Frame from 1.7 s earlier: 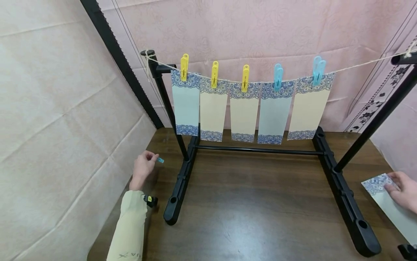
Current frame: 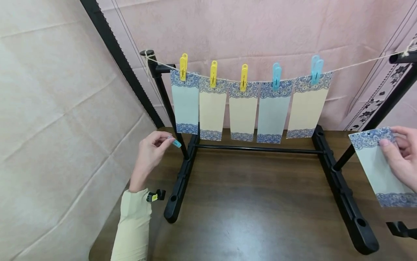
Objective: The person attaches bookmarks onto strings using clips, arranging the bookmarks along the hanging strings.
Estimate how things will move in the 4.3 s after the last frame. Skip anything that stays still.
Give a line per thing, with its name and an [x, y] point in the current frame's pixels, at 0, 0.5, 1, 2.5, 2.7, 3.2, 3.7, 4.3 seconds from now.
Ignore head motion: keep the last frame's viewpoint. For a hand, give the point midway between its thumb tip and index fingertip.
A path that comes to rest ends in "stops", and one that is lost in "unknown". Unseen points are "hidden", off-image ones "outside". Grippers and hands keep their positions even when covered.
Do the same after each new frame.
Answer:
blue plastic clip: [176, 143] [188, 127] [205, 115] [263, 85] [272, 82] [301, 64] [331, 57] hidden
light blue bookmark with patterned ends: [382, 167] [374, 151] [370, 145] [358, 120] [358, 118] [358, 112] [352, 106] hidden
left hand: [172, 139] [184, 125] [202, 113] [259, 78] [268, 73] [299, 57] [330, 49] unknown
right hand: [385, 130] [378, 117] [377, 110] [370, 85] [371, 83] [374, 77] [369, 71] unknown

